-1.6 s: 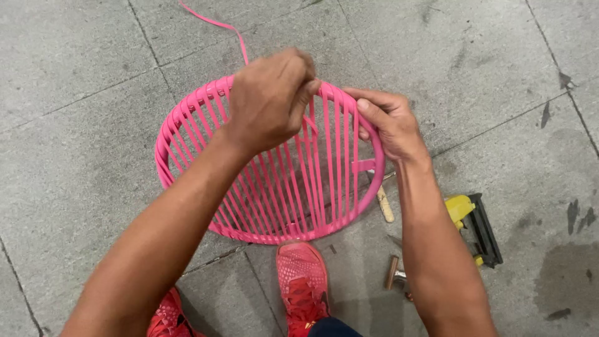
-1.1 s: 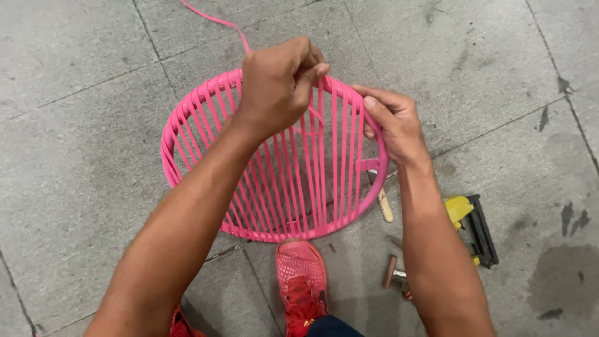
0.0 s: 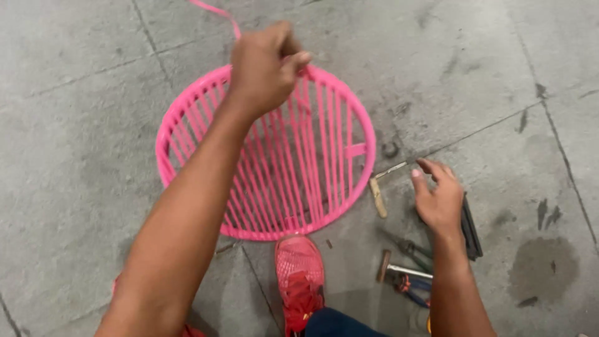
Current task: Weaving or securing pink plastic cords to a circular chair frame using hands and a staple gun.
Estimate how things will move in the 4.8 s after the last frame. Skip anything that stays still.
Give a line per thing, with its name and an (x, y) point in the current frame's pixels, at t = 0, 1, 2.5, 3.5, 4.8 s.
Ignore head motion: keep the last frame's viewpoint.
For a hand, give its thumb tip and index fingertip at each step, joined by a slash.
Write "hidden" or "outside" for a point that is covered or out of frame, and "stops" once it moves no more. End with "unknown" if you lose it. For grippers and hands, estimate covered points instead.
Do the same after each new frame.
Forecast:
round pink chair frame: (266, 152) (265, 164) (271, 145) (278, 146) (300, 162)
yellow staple gun: (468, 225) (454, 215) (333, 98) (463, 209) (445, 224)
wooden-handled knife: (377, 194) (377, 194) (377, 194) (377, 194) (344, 117)
loose pink plastic cord: (227, 16) (202, 23) (222, 31) (255, 9) outside
left hand: (308, 55)/(296, 56) (303, 60)/(287, 63) (342, 50)/(338, 39) (327, 52)/(309, 51) (326, 76)/(308, 82)
right hand: (422, 177)/(427, 165) (441, 227)/(450, 219) (383, 124)/(381, 109) (437, 219)/(462, 193) (346, 140)/(331, 145)

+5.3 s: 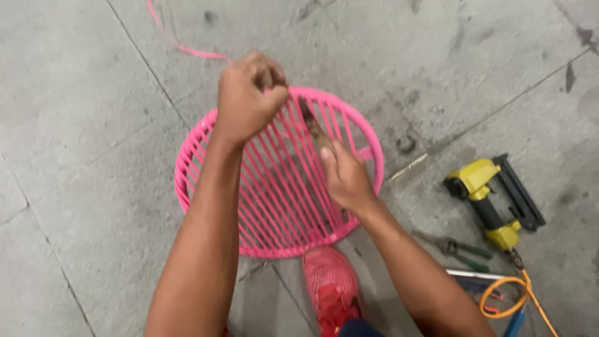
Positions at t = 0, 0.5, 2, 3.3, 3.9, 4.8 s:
round pink chair frame: (279, 171) (272, 169) (272, 183) (280, 180) (279, 183) (266, 179)
wooden-handled knife: (315, 129) (404, 172) hidden (376, 187) stops
loose pink plastic cord: (192, 51) (208, 42) (277, 69) (317, 127) (317, 187) (297, 153)
left hand: (279, 84)/(265, 88) (283, 99)/(267, 106) (283, 100)/(282, 100) (322, 213)/(311, 182) (328, 236)/(307, 198) (303, 240)/(293, 203)
right hand: (328, 150)/(323, 142) (406, 178)/(414, 169) (362, 151)/(362, 149) (381, 190)/(381, 177) (337, 237)/(346, 231) (334, 218)/(343, 213)

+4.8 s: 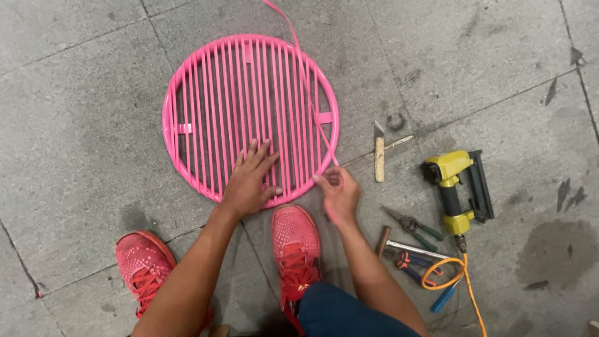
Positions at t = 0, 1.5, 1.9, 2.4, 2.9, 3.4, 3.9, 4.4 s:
loose pink plastic cord: (309, 94) (369, 103) (370, 96) (348, 69) (358, 95) (357, 97) (351, 94) (366, 101)
left hand: (280, 192)/(277, 153) (290, 181)/(283, 182) (290, 179)/(286, 182) (292, 181)/(286, 190) (298, 176)/(283, 167) (303, 175)/(295, 149) (314, 178)/(310, 166) (308, 184)/(307, 180)
right hand: (315, 176)/(324, 173) (343, 198)/(342, 195) (343, 171)/(343, 170) (321, 171)/(316, 167) (332, 174)/(334, 165) (332, 174)/(332, 167) (326, 177)/(325, 166) (353, 175)/(353, 171)

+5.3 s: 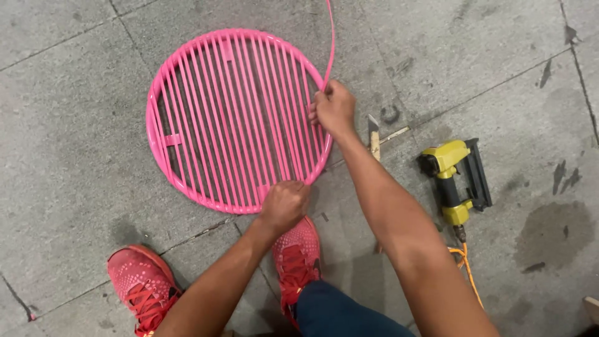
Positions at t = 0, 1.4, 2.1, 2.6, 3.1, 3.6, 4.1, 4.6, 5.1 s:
round pink chair frame: (240, 121) (236, 119) (237, 120) (224, 110) (252, 119) (250, 121) (258, 118) (256, 119) (258, 114)
yellow staple gun: (455, 179) (455, 179) (455, 179) (455, 179) (455, 179) (455, 179) (444, 166) (448, 194) (331, 197)
loose pink plastic cord: (329, 66) (337, 96) (337, 94) (334, 90) (308, 91) (308, 86) (295, 39) (286, 45) (284, 43)
left hand: (306, 196)/(301, 197) (292, 169)/(288, 170) (293, 174)/(285, 180) (274, 168)/(270, 171) (302, 171)/(297, 177) (315, 177)/(309, 175) (313, 173)/(316, 164) (314, 172)/(313, 164) (316, 170)/(312, 162)
right hand: (319, 92)/(320, 97) (297, 194)/(303, 180) (297, 196)/(309, 184) (292, 189)/(304, 176) (304, 191)/(325, 179) (307, 189)/(324, 181) (422, 174)/(459, 142) (431, 188)/(463, 156) (325, 188)/(338, 166)

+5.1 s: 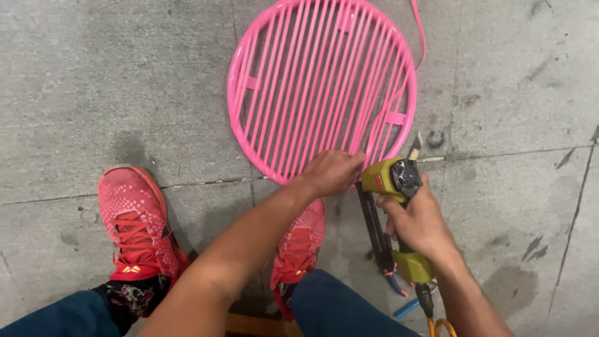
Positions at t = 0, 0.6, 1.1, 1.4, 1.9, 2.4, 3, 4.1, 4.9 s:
round pink chair frame: (321, 90) (320, 91) (321, 89) (319, 89) (324, 106) (329, 119) (359, 136) (275, 112) (285, 108)
yellow staple gun: (395, 213) (387, 207) (385, 205) (384, 202) (461, 237) (430, 248) stops
loose pink plastic cord: (422, 42) (416, 41) (423, 43) (425, 42) (456, 56) (456, 56) (456, 56) (450, 123) (425, 51)
left hand: (357, 172)/(356, 162) (355, 172)/(356, 160) (355, 173)/(359, 156) (355, 173)/(356, 157) (250, 157)/(231, 141) (245, 122)/(232, 134) (221, 105)/(248, 121) (248, 165)/(237, 137) (412, 113)/(405, 110)
right hand: (381, 199)/(400, 183) (373, 194)/(394, 179) (371, 193)/(393, 166) (369, 193)/(395, 162) (441, 240)/(473, 212) (405, 223)/(416, 217) (458, 205)/(452, 190) (375, 229)/(384, 220) (327, 202)/(324, 179)

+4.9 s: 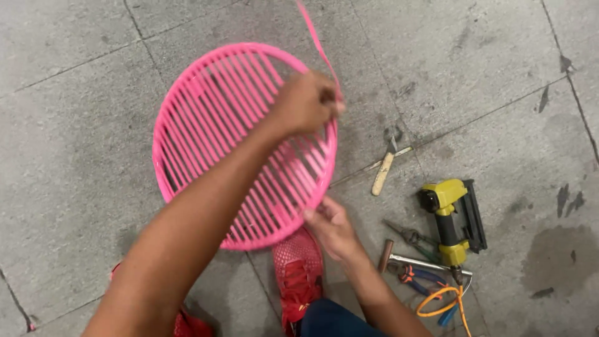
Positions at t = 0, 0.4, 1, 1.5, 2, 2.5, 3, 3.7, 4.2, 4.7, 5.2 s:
round pink chair frame: (245, 146) (229, 203) (222, 225) (225, 214) (225, 207) (225, 212) (232, 210) (234, 208) (231, 209) (237, 212) (229, 211)
loose pink plastic cord: (325, 58) (181, 50) (272, 77) (209, 73) (203, 93) (205, 99) (204, 91) (235, 98) (232, 99) (232, 97) (220, 90)
left hand: (342, 109)/(337, 109) (205, 80)/(201, 86) (287, 116)/(288, 121) (236, 104)/(229, 110) (222, 110)/(212, 113) (221, 112)/(213, 117) (222, 110)/(212, 112) (247, 110)/(238, 114) (245, 109)/(236, 114) (247, 110)/(238, 116) (240, 109)/(233, 116)
right hand: (306, 211)/(300, 192) (310, 254)/(303, 236) (296, 260)/(308, 207) (315, 250)/(312, 226) (324, 216)/(315, 223) (329, 217)/(317, 219) (332, 220)/(326, 224) (336, 223)/(322, 230) (330, 237)/(323, 239) (336, 239)/(330, 242) (248, 133)/(242, 120)

